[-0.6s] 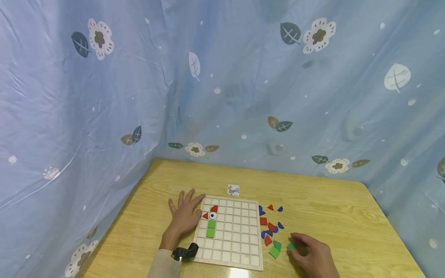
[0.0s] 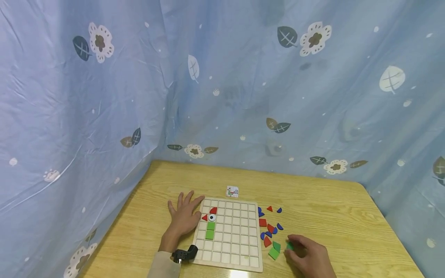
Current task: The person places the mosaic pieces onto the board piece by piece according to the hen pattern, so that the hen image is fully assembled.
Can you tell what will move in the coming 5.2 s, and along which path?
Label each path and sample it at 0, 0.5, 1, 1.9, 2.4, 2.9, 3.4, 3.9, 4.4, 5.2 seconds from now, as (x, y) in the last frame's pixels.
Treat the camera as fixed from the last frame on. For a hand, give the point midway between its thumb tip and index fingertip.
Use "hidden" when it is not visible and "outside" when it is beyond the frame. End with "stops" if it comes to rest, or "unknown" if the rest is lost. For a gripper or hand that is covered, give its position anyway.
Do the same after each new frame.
green quarter-circle piece: (289, 246) (290, 246) (270, 239) (213, 242) (209, 243) stops
right hand: (288, 247) (290, 248) (271, 240) (213, 242) (208, 246) (206, 246) (223, 246) (268, 254) (277, 259) (274, 255)

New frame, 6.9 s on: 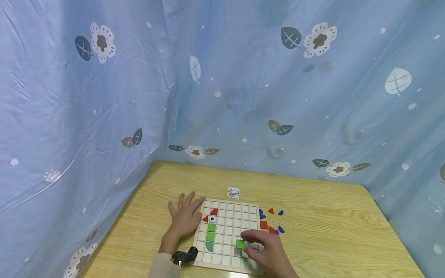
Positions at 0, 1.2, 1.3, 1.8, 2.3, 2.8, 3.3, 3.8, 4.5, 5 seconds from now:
light green square piece: (241, 244) (217, 248) stops
green quarter-circle piece: (274, 243) (274, 243) (274, 243) (274, 243) (282, 248) (290, 252) (288, 253) (282, 252) (239, 250) (227, 248)
right hand: (243, 244) (217, 248) (217, 248) (224, 248) (264, 245) (290, 254) (287, 252) (280, 252) (235, 251) (221, 251)

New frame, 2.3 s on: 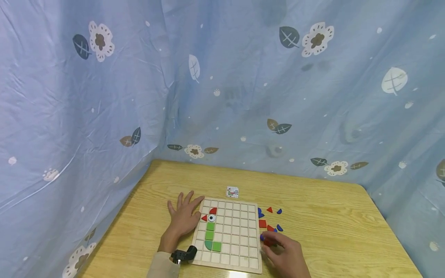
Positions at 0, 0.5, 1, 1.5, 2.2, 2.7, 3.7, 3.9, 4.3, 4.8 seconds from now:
green quarter-circle piece: (281, 246) (288, 250) (286, 251) (281, 250) (238, 249) (226, 247) stops
right hand: (263, 243) (289, 253) (285, 250) (279, 250) (234, 250) (220, 249) (223, 247) (227, 246) (248, 236) (269, 235)

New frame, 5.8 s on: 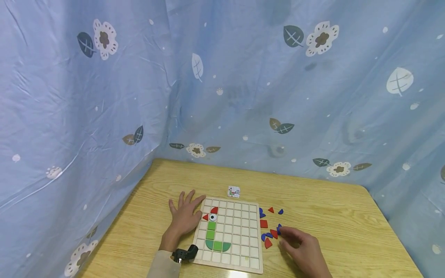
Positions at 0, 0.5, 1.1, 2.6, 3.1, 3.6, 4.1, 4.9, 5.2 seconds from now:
red quarter-circle piece: (274, 233) (274, 233) (275, 235) (221, 236) stops
blue semicircle piece: (279, 230) (272, 224) (270, 217) stops
right hand: (280, 237) (275, 232) (277, 236) (221, 236) (218, 235) (220, 234) (257, 233) (272, 230) (269, 227)

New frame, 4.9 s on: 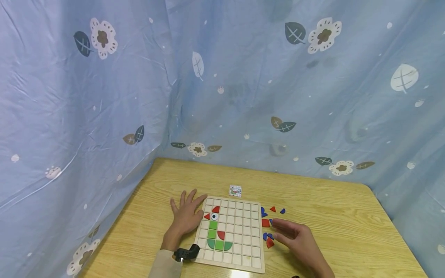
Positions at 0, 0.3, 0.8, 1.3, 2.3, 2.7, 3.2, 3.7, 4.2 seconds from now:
red square piece: (266, 223) (266, 223) (266, 223) (265, 224) (266, 231) (242, 234) (229, 236) stops
right hand: (274, 229) (270, 226) (268, 222) (268, 224) (269, 230) (245, 232) (231, 235) (230, 234) (249, 239)

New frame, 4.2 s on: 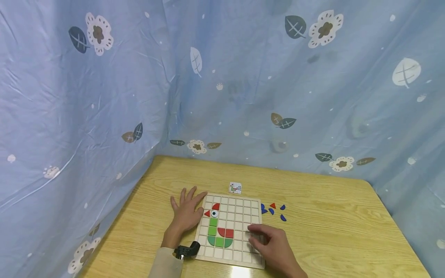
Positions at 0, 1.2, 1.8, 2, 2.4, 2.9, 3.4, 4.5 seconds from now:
red quarter-circle piece: hidden (281, 243) (277, 245) (277, 245) (266, 240) (245, 234) (237, 234) (238, 234)
right hand: (249, 236) (283, 247) (274, 244) (273, 243) (263, 240) (241, 236) (236, 235) (285, 230)

